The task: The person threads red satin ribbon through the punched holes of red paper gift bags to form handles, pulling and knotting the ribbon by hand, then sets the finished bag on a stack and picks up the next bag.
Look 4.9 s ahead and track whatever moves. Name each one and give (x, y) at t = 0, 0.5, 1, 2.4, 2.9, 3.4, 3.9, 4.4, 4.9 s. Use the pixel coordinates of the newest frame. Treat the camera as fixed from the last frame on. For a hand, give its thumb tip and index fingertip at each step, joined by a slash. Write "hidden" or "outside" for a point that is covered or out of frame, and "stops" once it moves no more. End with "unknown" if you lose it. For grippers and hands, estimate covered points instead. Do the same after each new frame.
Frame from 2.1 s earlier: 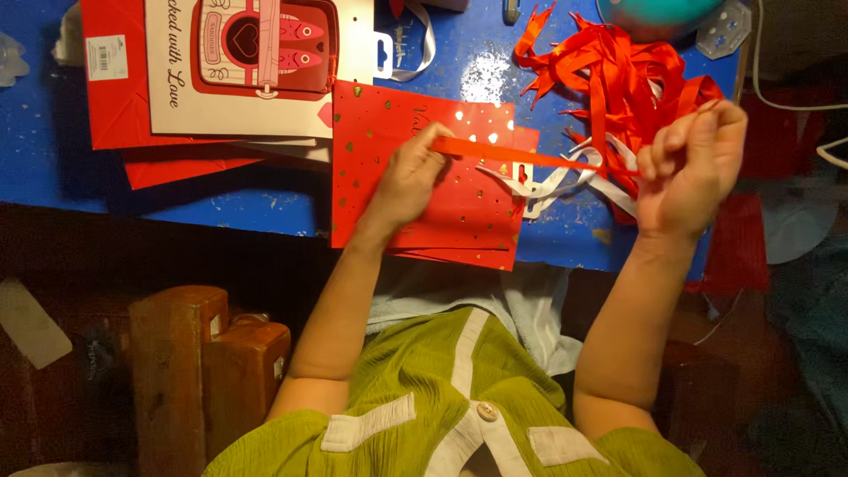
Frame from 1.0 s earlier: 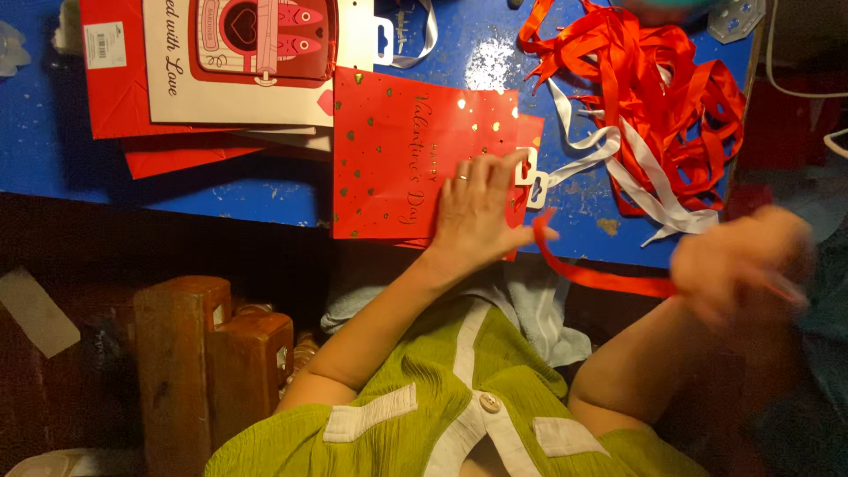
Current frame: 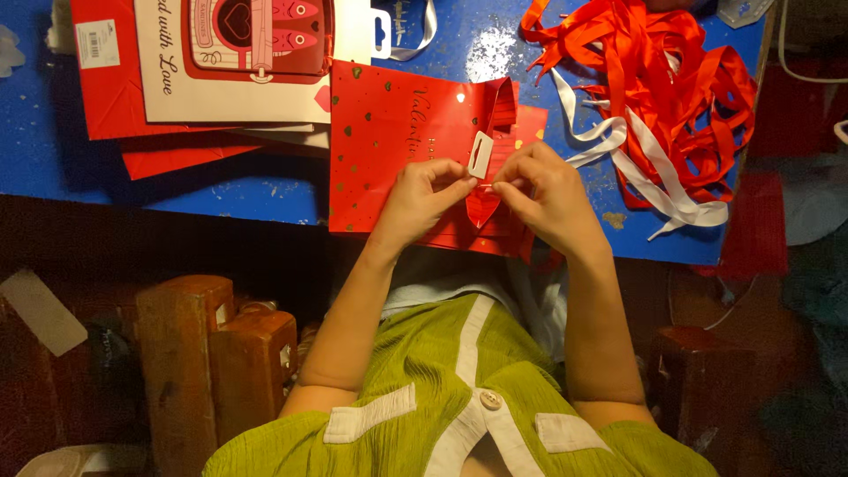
red Valentine's gift bag with gold hearts: (421, 152) (420, 151) (397, 154) (397, 152) (379, 149) (396, 147) (397, 140) (400, 146) (392, 141)
red satin ribbon: (490, 189) (491, 190) (502, 241) (454, 169) (434, 169) (420, 151) (429, 135) (430, 143) (426, 156)
left hand: (471, 182)/(476, 183) (477, 188)/(482, 174) (444, 175)/(446, 169) (459, 194)/(465, 164) (435, 160)/(431, 167) (451, 158)/(446, 163) (456, 158)/(448, 146) (456, 170)/(458, 153) (426, 166)/(431, 159)
right hand: (497, 187)/(502, 182) (499, 182)/(509, 180) (479, 185)/(481, 182) (479, 186)/(477, 168) (462, 185)/(464, 172) (481, 190)/(478, 175) (484, 175)/(479, 166) (481, 183)/(483, 168) (482, 176)/(480, 160)

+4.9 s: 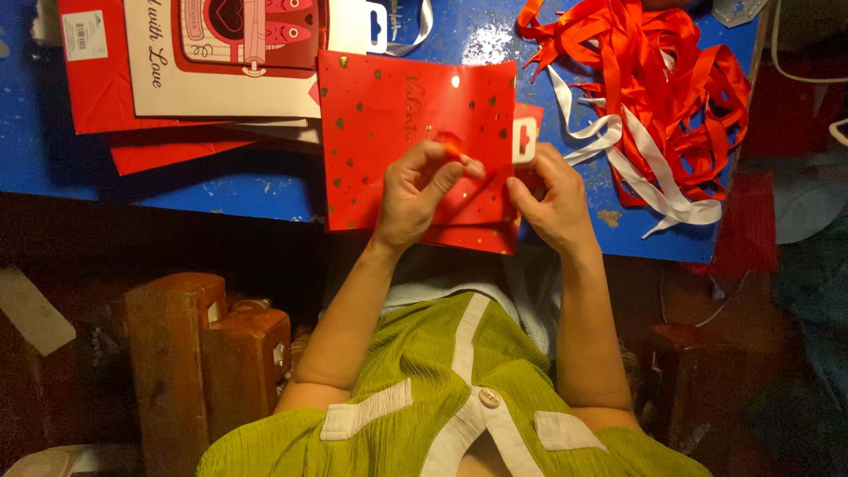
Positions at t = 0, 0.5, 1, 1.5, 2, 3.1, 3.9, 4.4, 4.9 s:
red Valentine's gift bag with gold hearts: (420, 143) (403, 132) (391, 188) (414, 201) (409, 196) (405, 195) (404, 195) (417, 197) (414, 183)
red satin ribbon: (457, 159) (446, 127) (413, 211) (416, 195) (453, 230) (442, 236) (445, 226) (455, 230) (441, 213)
left hand: (458, 169)/(462, 163) (434, 144)/(437, 139) (381, 111)/(406, 110) (322, 112)/(357, 105) (473, 169)/(469, 170) (455, 156)/(466, 152) (462, 156)/(458, 163) (457, 149)/(455, 167) (420, 131)/(436, 155)
right hand: (510, 180)/(508, 163) (498, 155)/(508, 135) (491, 210)/(505, 194) (511, 179)/(523, 165) (508, 180)/(519, 166) (502, 180)/(510, 166) (501, 182)/(492, 156) (511, 160)/(507, 156) (525, 155)/(525, 146)

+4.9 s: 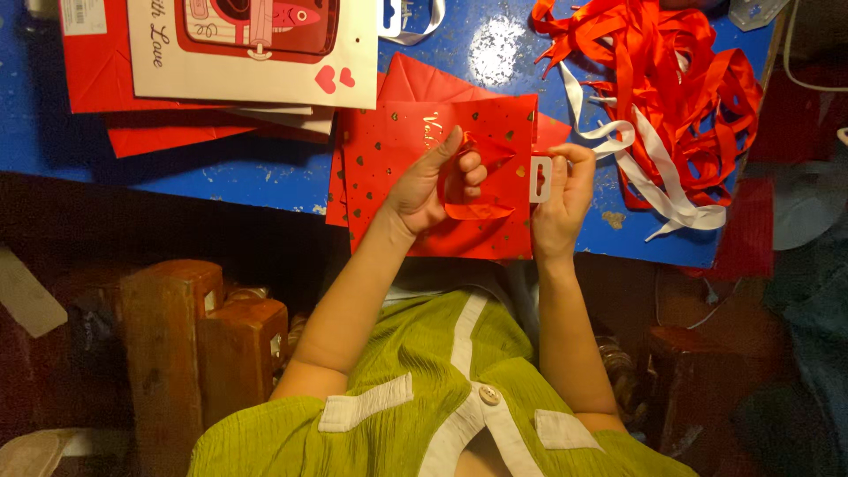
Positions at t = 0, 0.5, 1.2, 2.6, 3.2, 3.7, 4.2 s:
red satin ribbon: (466, 209) (464, 154) (461, 151) (473, 172) (483, 189) (556, 167) (588, 182)
left hand: (450, 129)/(464, 153) (437, 134)/(450, 158) (423, 143)/(463, 119) (451, 146)/(472, 167) (470, 167)/(477, 152) (480, 173)/(492, 157) (524, 218)/(504, 149)
right hand: (552, 156)/(552, 147) (525, 157)/(535, 146) (492, 169)/(498, 157) (509, 164)/(515, 154) (523, 163)/(532, 150) (538, 158)/(542, 157) (575, 169)/(577, 165)

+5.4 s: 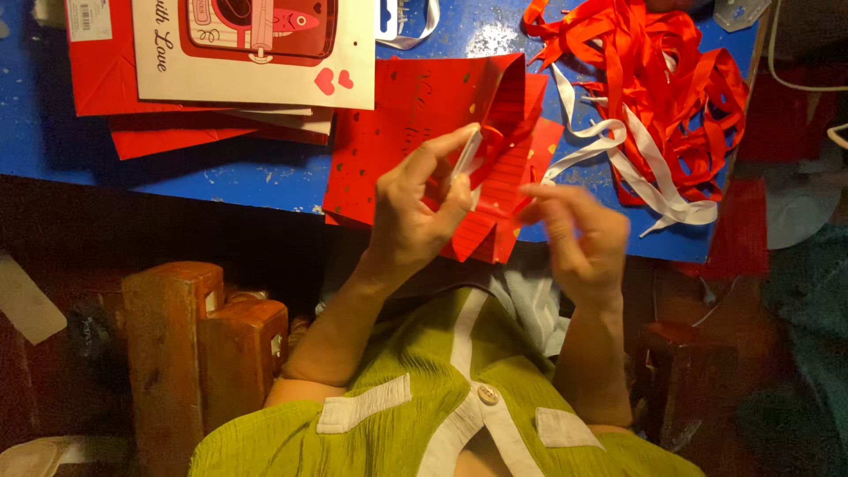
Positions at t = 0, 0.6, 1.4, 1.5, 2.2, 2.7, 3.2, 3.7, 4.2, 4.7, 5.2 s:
red Valentine's gift bag with gold hearts: (431, 152) (462, 146) (474, 134) (476, 135) (473, 124) (490, 129) (506, 134) (509, 136) (508, 145) (510, 152) (505, 138)
red satin ribbon: (504, 209) (536, 177) hidden hidden hidden hidden hidden hidden hidden hidden hidden
red satin ribbon: hidden hidden hidden hidden (579, 47) (590, 56) (630, 78) (619, 111) (614, 125) (609, 131) (611, 112)
left hand: (461, 178)/(468, 127) (508, 184)/(536, 146) (539, 155)/(541, 138) (554, 153)/(547, 125) (529, 144)/(524, 142) (533, 145)/(529, 144) (547, 148)/(541, 148) (548, 154)/(543, 155) (544, 166)/(546, 163) (550, 176)/(552, 169) (539, 151)/(538, 151)
right hand: (543, 200)/(527, 185) (532, 177)/(565, 134) (556, 147)/(564, 122) (560, 147)/(553, 137) (581, 60)/(570, 49) (586, 75)/(585, 66) (598, 115)/(599, 111) (561, 163)/(563, 157) (559, 173)/(562, 168) (561, 181)/(565, 177) (557, 166)/(560, 160)

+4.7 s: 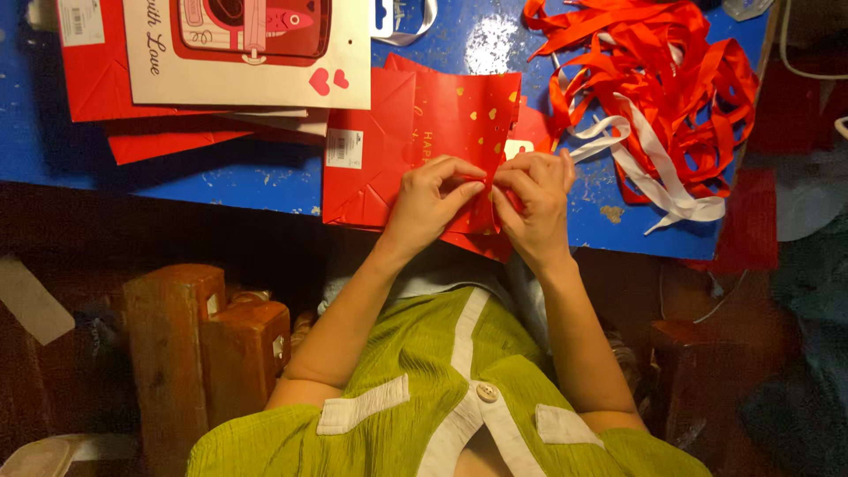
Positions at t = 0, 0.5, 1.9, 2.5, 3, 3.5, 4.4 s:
red Valentine's gift bag with gold hearts: (419, 150) (402, 130) (398, 127) (398, 127) (398, 126) (409, 137) (407, 144)
red satin ribbon: (556, 117) (553, 87) (546, 91) (545, 93) (544, 93) (529, 144) (523, 146)
left hand: (476, 184)/(480, 174) (454, 148)/(454, 148) (459, 158)/(461, 142) (455, 154)/(460, 146) (444, 138)/(444, 140) (453, 155)/(452, 157) (451, 163)/(451, 162)
right hand: (493, 190)/(497, 185) (480, 170)/(483, 162) stops

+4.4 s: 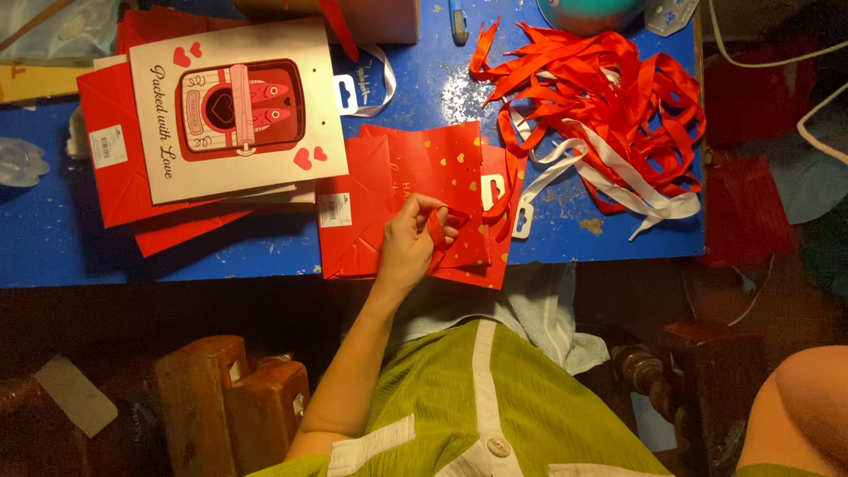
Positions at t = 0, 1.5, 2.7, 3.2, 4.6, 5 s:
red satin ribbon: (506, 186) (502, 209) (435, 237) (441, 239) (380, 192) (377, 201)
white cable: (775, 64) (723, 159) (717, 144) stops
left hand: (443, 211)/(444, 211) (446, 216)/(444, 213) (419, 204)/(423, 205) (453, 226)/(449, 219) (354, 153)/(391, 157) (331, 123)/(361, 122)
right hand: (644, 154)/(660, 118) (529, 201)/(532, 172) (463, 224)/(466, 211) (463, 226)/(462, 206) (472, 232)/(457, 210) (464, 228)/(457, 209)

